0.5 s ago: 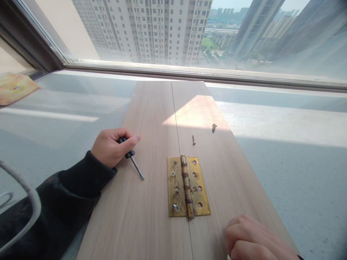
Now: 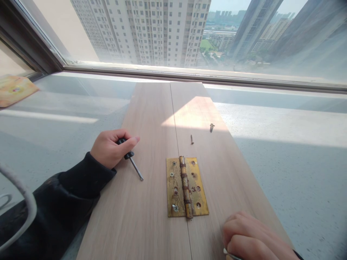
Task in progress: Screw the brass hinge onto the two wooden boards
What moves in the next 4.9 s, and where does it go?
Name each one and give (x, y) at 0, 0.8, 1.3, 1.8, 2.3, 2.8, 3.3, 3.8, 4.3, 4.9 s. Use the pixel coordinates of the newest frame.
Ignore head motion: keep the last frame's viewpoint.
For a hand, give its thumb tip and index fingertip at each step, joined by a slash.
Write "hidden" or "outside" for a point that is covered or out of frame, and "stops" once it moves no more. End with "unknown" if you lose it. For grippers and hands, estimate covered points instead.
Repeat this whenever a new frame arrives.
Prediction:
small metal screw: hidden (201, 152) (199, 153) (198, 157) (193, 160) (192, 160) (190, 162) (188, 162) (192, 160) (192, 161)

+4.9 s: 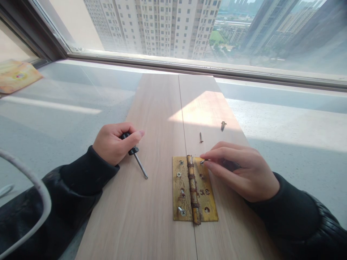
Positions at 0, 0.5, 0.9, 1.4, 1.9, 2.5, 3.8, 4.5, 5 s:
black-handled screwdriver: (134, 152) (134, 152) (134, 151) (135, 152) (134, 152) (134, 151) (193, 146) (225, 160) (239, 153)
small metal screw: (203, 162) (204, 163) (202, 163) (204, 162) (203, 162) (201, 163) (212, 164) (212, 164) hidden
left hand: (143, 131)/(134, 145) (143, 131)/(134, 145) (143, 131)/(135, 145) (143, 131)/(134, 145) (143, 131)/(135, 145) (143, 132)/(136, 145) (196, 120)/(186, 132) (251, 142)/(237, 129) (260, 149)/(253, 136)
right hand: (207, 161)/(202, 162) (205, 164)/(203, 162) (204, 161)/(211, 167) (208, 164)/(206, 165) (206, 160)/(201, 160) (202, 160)/(210, 166) (227, 140)/(217, 148) (233, 136)/(221, 148) (234, 137)/(233, 158)

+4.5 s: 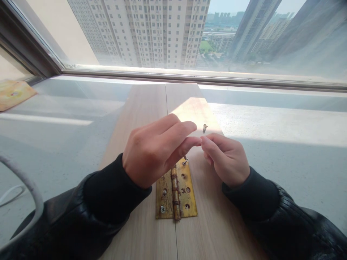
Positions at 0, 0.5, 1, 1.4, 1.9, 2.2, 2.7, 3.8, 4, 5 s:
black-handled screwdriver: (184, 156) (195, 150) (206, 143) (195, 135) (192, 145) (195, 145) (195, 148) (192, 146) (188, 143) (189, 153)
left hand: (199, 140)/(195, 130) (209, 145)/(208, 135) (219, 152)/(221, 133) (202, 144)/(210, 139) (199, 160)/(199, 150) (201, 160)/(198, 148) (201, 163)/(195, 150) (203, 165)/(193, 152) (197, 160)/(196, 154) (205, 166)/(193, 152)
right hand: (201, 137)/(195, 148) (201, 138)/(204, 156) (220, 136)/(211, 134) (206, 136)/(184, 119) (199, 148)/(176, 139) (186, 151)/(202, 147) (184, 154)/(197, 149) (178, 149)/(194, 151) (185, 149)/(185, 143) (183, 159)/(203, 155)

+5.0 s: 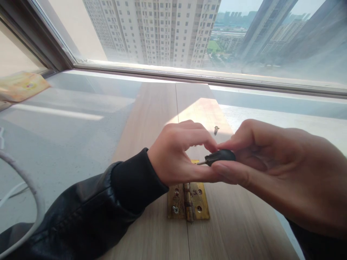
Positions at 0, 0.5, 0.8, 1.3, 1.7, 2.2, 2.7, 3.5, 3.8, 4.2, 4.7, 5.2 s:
black-handled screwdriver: (215, 157) (218, 157) (217, 153) (218, 157) (218, 149) (222, 153) (217, 160) (218, 148) (220, 155) (228, 147) (217, 154) (224, 156)
left hand: (233, 174)/(218, 156) (225, 172)/(235, 175) (235, 174)/(215, 156) (228, 172)/(222, 156) (222, 162)/(224, 158) (226, 171)/(213, 158) (224, 176)/(223, 164) (226, 166)/(213, 155) (222, 168)/(224, 163) (224, 164)/(216, 158) (228, 173)/(217, 153) (224, 173)/(223, 159)
right hand: (212, 164)/(231, 161) (221, 166)/(215, 159) (210, 156)/(228, 156) (216, 161)/(224, 158) (216, 158)/(217, 145) (208, 162)/(230, 159) (213, 167)/(219, 160) (204, 154)/(226, 154) (220, 162)/(210, 147) (209, 150)/(237, 155) (207, 161)/(227, 159) (217, 161)/(224, 160)

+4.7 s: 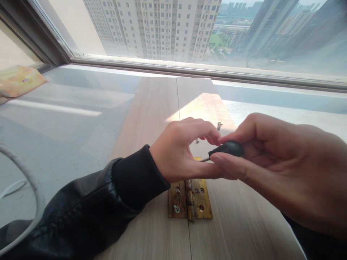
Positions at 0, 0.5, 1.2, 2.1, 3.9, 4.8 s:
black-handled screwdriver: (222, 150) (230, 152) (228, 154) (223, 144) (237, 149) (225, 152)
left hand: (234, 169)/(222, 149) (230, 170)/(229, 156) (236, 182)/(231, 160) (227, 160)/(219, 153) (239, 167)/(228, 165) (234, 180)/(230, 156)
right hand: (213, 157)/(234, 155) (224, 157)/(230, 156) (218, 161)/(238, 160) (219, 155)/(219, 149) unknown

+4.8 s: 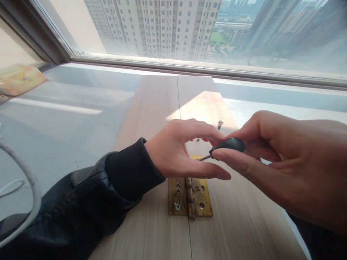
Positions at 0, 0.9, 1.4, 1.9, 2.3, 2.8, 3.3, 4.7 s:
black-handled screwdriver: (223, 147) (224, 143) (224, 153) (225, 144) (227, 149) (229, 143) (225, 153) (225, 147)
left hand: (232, 175)/(229, 152) (229, 163)/(219, 154) (223, 165)/(227, 166) (222, 156)/(213, 153) (223, 160)/(227, 158) (224, 156)/(211, 156) (219, 160)/(221, 165) (223, 158)/(214, 155)
right hand: (216, 153)/(244, 151) (216, 149)/(245, 154) (227, 163)/(219, 152) (218, 146)/(242, 151) (222, 158)/(231, 150) (215, 137)/(262, 168) (224, 162)/(222, 149) (210, 150)/(241, 153)

